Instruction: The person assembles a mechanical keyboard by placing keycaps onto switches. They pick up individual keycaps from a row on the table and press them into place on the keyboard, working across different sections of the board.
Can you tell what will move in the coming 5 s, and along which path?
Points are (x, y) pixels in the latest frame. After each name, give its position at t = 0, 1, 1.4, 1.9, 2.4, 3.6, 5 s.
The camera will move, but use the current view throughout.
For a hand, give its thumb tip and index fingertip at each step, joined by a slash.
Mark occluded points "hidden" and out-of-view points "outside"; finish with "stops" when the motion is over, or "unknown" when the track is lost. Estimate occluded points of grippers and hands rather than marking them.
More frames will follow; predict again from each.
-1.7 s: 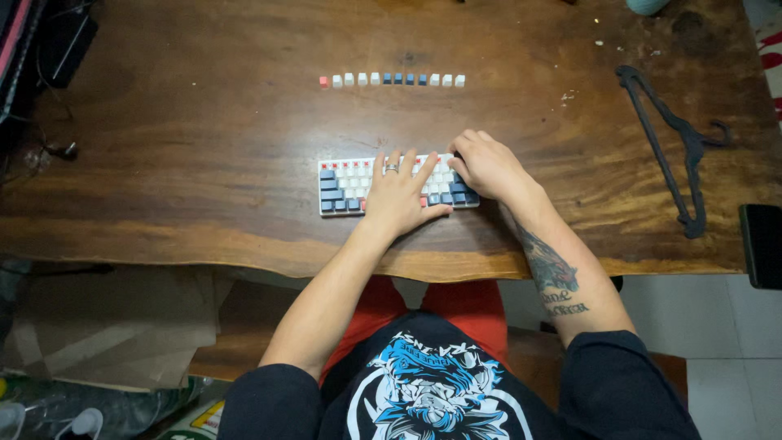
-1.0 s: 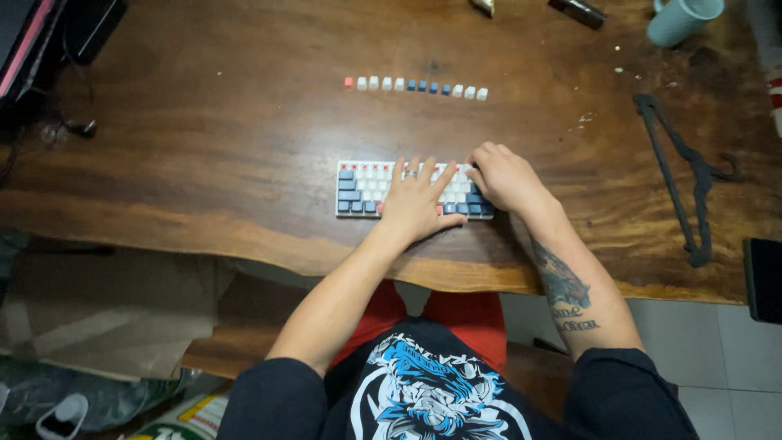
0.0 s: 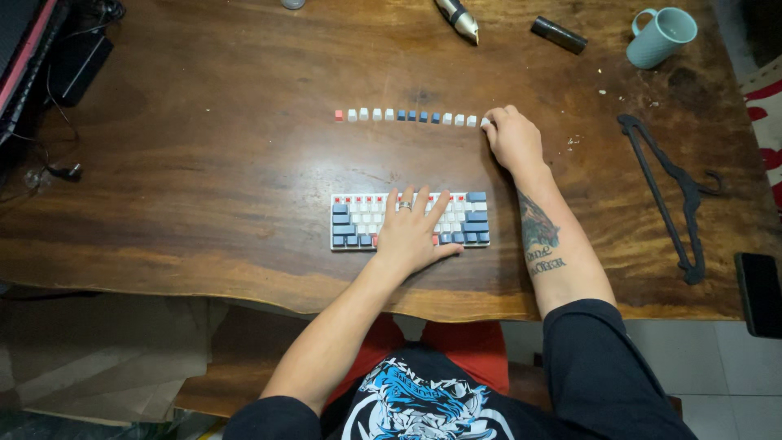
left hand: (460, 252)/(445, 192) (462, 252)/(448, 190) (472, 247)/(480, 210) (475, 249)/(479, 208) (474, 248)/(478, 210) (473, 248)/(477, 208) (473, 242)/(475, 206)
right hand: (485, 125)/(488, 122) (487, 147)/(502, 111) (478, 204)/(475, 191) (479, 201)/(477, 193) (479, 200)/(477, 192) (475, 204)/(475, 191) (473, 192)/(475, 187)

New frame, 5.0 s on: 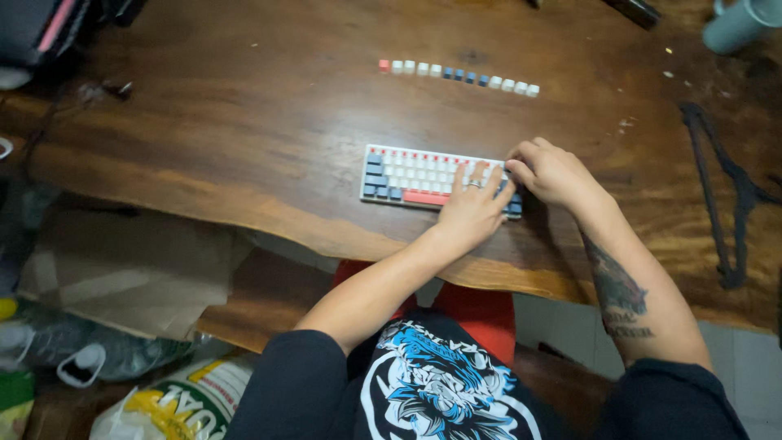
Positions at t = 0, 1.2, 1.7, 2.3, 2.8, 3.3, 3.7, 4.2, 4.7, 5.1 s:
white mechanical keyboard: (441, 181) (440, 181) (442, 184) (444, 187) (451, 192) (449, 192) (451, 194) (452, 196) (470, 193) (497, 188)
wide blue backspace keycap: hidden hidden hidden hidden (555, 132) (556, 104) (552, 108) (560, 109) (551, 108) (551, 108)
left hand: (502, 218)/(510, 181) (501, 220)/(513, 181) (503, 221)/(513, 186) (503, 227)/(515, 184) (524, 229)/(523, 174) (523, 228)/(521, 172) (525, 229)/(523, 173) (441, 230)/(449, 168) (427, 224)/(418, 148) (435, 209)/(418, 148)
right hand: (510, 166)/(513, 162) (501, 163)/(520, 156) (500, 167)/(519, 162) (529, 141)/(544, 141) (541, 127)/(559, 129) (547, 95)/(559, 102) (550, 112)/(556, 102) (557, 116)/(567, 91) (516, 156)/(514, 144) (445, 182)/(445, 168)

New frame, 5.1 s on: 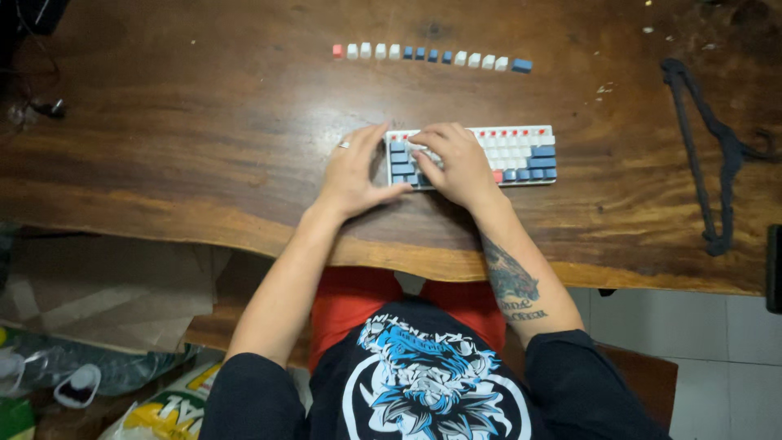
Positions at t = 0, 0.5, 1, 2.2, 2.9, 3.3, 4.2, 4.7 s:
left hand: (407, 185)/(383, 122) (392, 177)/(379, 139) (397, 179)/(386, 142) (401, 181)/(391, 144) (442, 191)/(447, 167) (450, 182)/(449, 171) (449, 181)/(449, 166) (441, 187)/(436, 159)
right hand: (415, 156)/(414, 141) (413, 184)/(409, 150) (457, 185)/(455, 152) (476, 182)/(474, 171) (518, 183)/(518, 165) (502, 184)/(508, 165) (498, 182)/(508, 167) (493, 178)/(500, 163)

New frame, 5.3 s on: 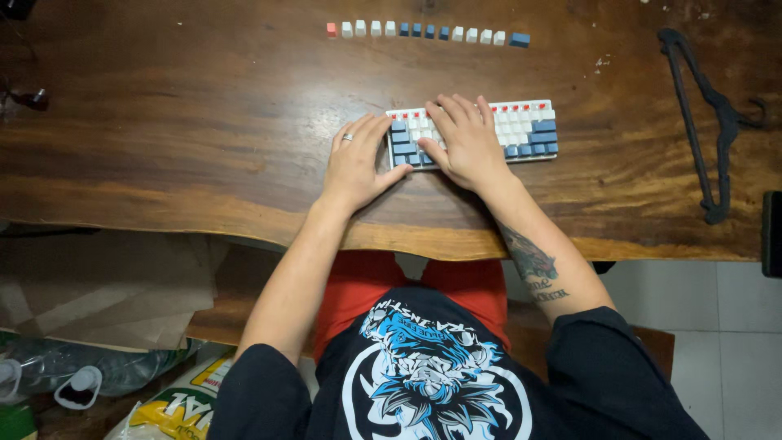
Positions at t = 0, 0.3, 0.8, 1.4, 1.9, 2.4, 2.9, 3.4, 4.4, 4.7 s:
white mechanical keyboard: (472, 134) (472, 136) (475, 134) (472, 138) (472, 136) (476, 134) (477, 135) (477, 135) (488, 135) (480, 136)
left hand: (407, 171)/(390, 117) (408, 172)/(391, 118) (409, 170)/(396, 123) (404, 167)/(393, 139) (404, 165)/(396, 144) (405, 164)/(397, 142) (406, 164)/(398, 141) (407, 164)/(401, 136) (408, 154)/(403, 131) (403, 139)/(395, 118)
right hand: (421, 144)/(430, 106) (415, 147)/(420, 106) (471, 154)/(482, 110) (412, 142)/(398, 122) (406, 133)/(391, 126) (401, 131)/(397, 123) (391, 122)/(390, 116) (396, 127)/(395, 117) (408, 125)/(403, 118) (421, 146)/(413, 113)

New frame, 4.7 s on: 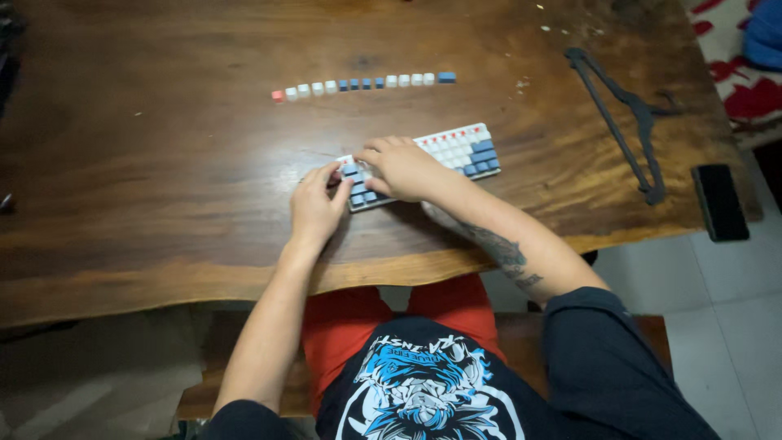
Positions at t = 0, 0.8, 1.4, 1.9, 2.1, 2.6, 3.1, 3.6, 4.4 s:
blue tab keycap: (349, 169) (352, 170) (347, 169) (350, 170) (349, 172) (346, 171) (348, 171) (344, 171) (325, 155)
left hand: (351, 182)/(341, 165) (349, 181)/(339, 173) (346, 179)/(337, 174) (349, 178)/(337, 173) (352, 179)/(339, 174) (349, 178)/(337, 173) (348, 177)/(340, 169) (345, 174)/(339, 167) (324, 161)/(321, 149)
right hand: (369, 186)/(357, 158) (360, 179)/(366, 164) (356, 174)/(364, 158) (358, 174)/(364, 162) (359, 176)/(356, 165) (356, 174)/(357, 162) (357, 175)/(355, 165) (347, 172)/(352, 164) (334, 159)/(336, 148)

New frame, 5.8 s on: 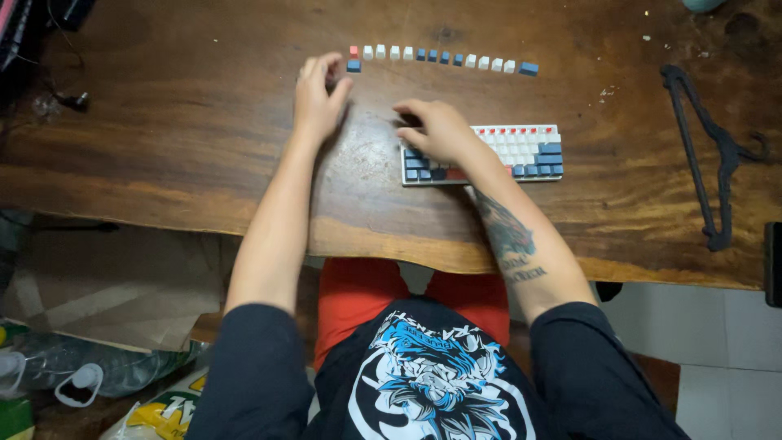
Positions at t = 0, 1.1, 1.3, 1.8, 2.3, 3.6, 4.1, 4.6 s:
left hand: (347, 80)/(340, 60) (417, 196)/(405, 161) (419, 196)/(408, 160) (422, 196)/(411, 160) (425, 150)/(415, 133) stops
right hand: (400, 134)/(397, 109) (437, 165)/(440, 141) (437, 164)/(440, 140) (434, 153)/(437, 137) (429, 146)/(430, 137) (432, 144)/(427, 138) (425, 146)/(426, 129) (427, 143)/(427, 129)

